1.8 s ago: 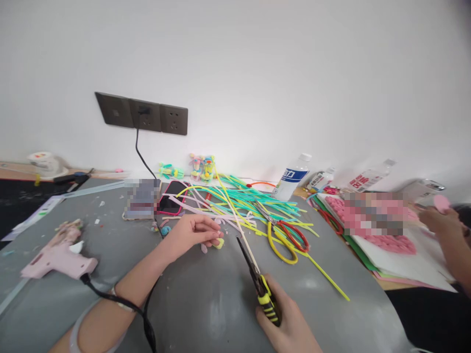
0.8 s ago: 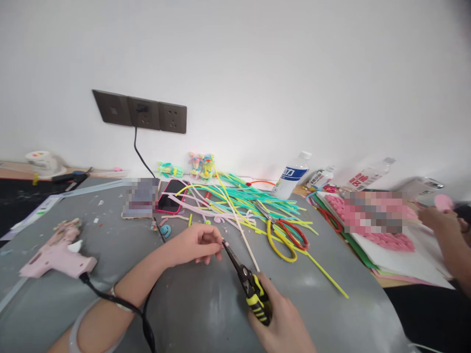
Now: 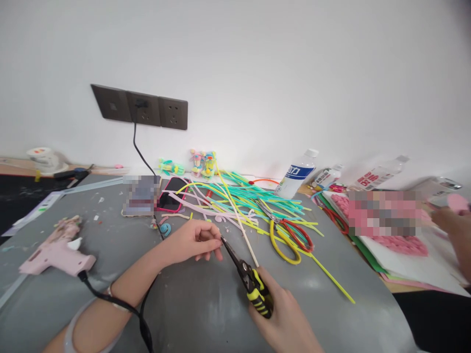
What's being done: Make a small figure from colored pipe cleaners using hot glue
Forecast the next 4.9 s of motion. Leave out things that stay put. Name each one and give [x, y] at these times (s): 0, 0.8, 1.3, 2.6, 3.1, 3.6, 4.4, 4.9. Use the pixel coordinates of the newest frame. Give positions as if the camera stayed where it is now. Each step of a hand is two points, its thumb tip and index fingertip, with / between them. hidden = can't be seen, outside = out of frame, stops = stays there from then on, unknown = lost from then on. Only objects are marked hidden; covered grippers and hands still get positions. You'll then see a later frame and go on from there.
black and yellow pliers: [247, 276] [247, 275] [247, 278] [249, 282] [247, 277] [244, 272] [264, 247] [268, 244]
left hand: [224, 242]/[217, 247] [224, 242]/[216, 248] [225, 242]/[218, 249] [210, 217]/[212, 219] [205, 214]/[209, 210] [222, 244]/[211, 245] [218, 231]/[218, 234] [214, 235]/[216, 222]
right hand: [257, 306]/[247, 288] [258, 305]/[246, 280] [258, 311]/[246, 284] [275, 319]/[258, 342] unknown

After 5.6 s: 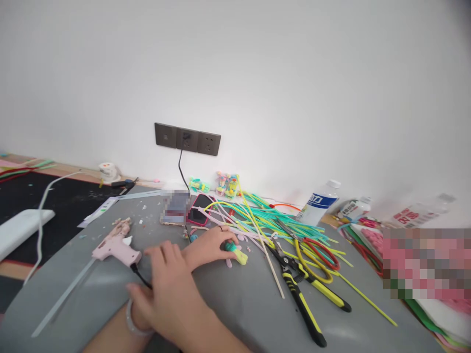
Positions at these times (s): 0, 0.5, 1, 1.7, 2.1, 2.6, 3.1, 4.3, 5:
pink hot glue gun: [116, 246] [115, 231] [262, 233] [276, 258] [275, 259] [275, 259] [275, 259] [279, 262] [273, 261]
left hand: [237, 257]/[238, 248] [234, 255]/[237, 245] [237, 248]/[237, 238] [231, 253]/[234, 243] stops
right hand: [130, 291]/[141, 261] [109, 252]/[126, 238] [270, 237]/[245, 247] [280, 270]/[263, 274] [280, 269]/[262, 275] [279, 268]/[263, 278] [278, 268]/[263, 279] [282, 273]/[266, 282] [277, 273]/[261, 281]

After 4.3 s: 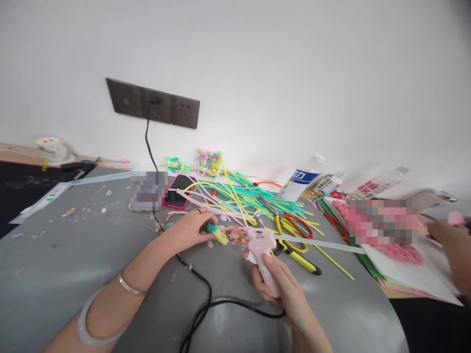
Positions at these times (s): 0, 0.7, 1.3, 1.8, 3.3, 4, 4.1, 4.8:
pink hot glue gun: [261, 243] [254, 241] [254, 242] [255, 243] [125, 200] [81, 252] stops
left hand: [212, 235]/[214, 228] [212, 235]/[214, 228] [213, 235]/[215, 227] [212, 235]/[215, 228] [206, 214]/[210, 222] unknown
right hand: [263, 253]/[246, 262] [257, 252]/[242, 261] [256, 253]/[242, 261] [257, 252]/[244, 262] [126, 225]/[145, 186] [157, 238]/[164, 225] [206, 219]/[207, 219] [235, 229]/[237, 231]

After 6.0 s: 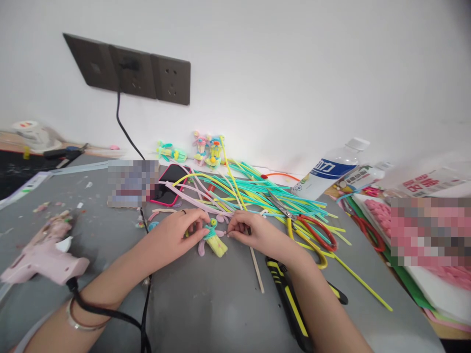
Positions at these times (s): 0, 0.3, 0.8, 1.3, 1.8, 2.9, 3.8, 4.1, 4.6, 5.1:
left hand: [206, 230]/[209, 225] [206, 230]/[209, 225] [205, 229]/[208, 227] [205, 229]/[207, 228] [205, 229]/[207, 228] [206, 228]/[206, 229] [207, 234]/[203, 237] [209, 239]/[206, 236] stops
right hand: [231, 234]/[230, 237] [231, 234]/[230, 237] [231, 233]/[230, 237] [229, 230]/[230, 236] [231, 234]/[230, 237] [231, 234]/[230, 238] [223, 235]/[225, 238] [222, 239]/[224, 243] [221, 239]/[223, 243] [227, 227]/[224, 228]

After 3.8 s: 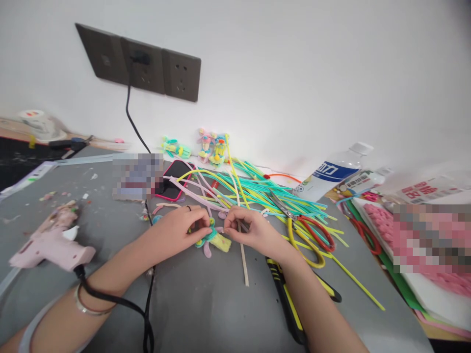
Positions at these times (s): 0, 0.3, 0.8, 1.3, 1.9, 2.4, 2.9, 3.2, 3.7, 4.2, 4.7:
left hand: [211, 229]/[206, 232] [212, 234]/[209, 232] [212, 234]/[208, 232] [211, 234]/[211, 230] [207, 238]/[211, 230] [206, 237]/[209, 228] [205, 236]/[210, 228] [205, 236]/[210, 228] [208, 234]/[213, 225] [210, 230]/[211, 227] [193, 231]/[214, 230]
right hand: [226, 231]/[228, 233] [225, 235]/[226, 239] [224, 234]/[226, 238] [229, 223]/[226, 224] [229, 226]/[227, 229] [231, 219]/[229, 220] [230, 225]/[229, 229] [228, 226]/[228, 230] [230, 225]/[229, 229] [231, 229]/[230, 232] [231, 227]/[234, 230]

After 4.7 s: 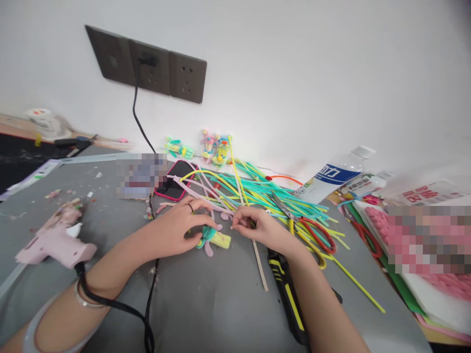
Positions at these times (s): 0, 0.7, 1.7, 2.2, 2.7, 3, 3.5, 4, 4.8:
black and yellow pliers: [276, 256] [276, 256] [276, 256] [276, 256] [276, 256] [276, 256] [276, 256] [278, 251] [301, 272]
left hand: [196, 231]/[217, 230] [215, 244]/[212, 247] [216, 251]/[205, 243] [215, 252]/[204, 243] [215, 252]/[203, 244] [216, 251]/[204, 244] [215, 251]/[205, 243] [209, 243]/[208, 234] [210, 242]/[218, 233]
right hand: [234, 228]/[236, 230] [235, 235]/[233, 238] [239, 230]/[237, 236] [239, 231]/[237, 235] [234, 223]/[229, 226] [233, 226]/[234, 227] [238, 211]/[251, 215] [273, 280]/[284, 283] [300, 305]/[293, 302]

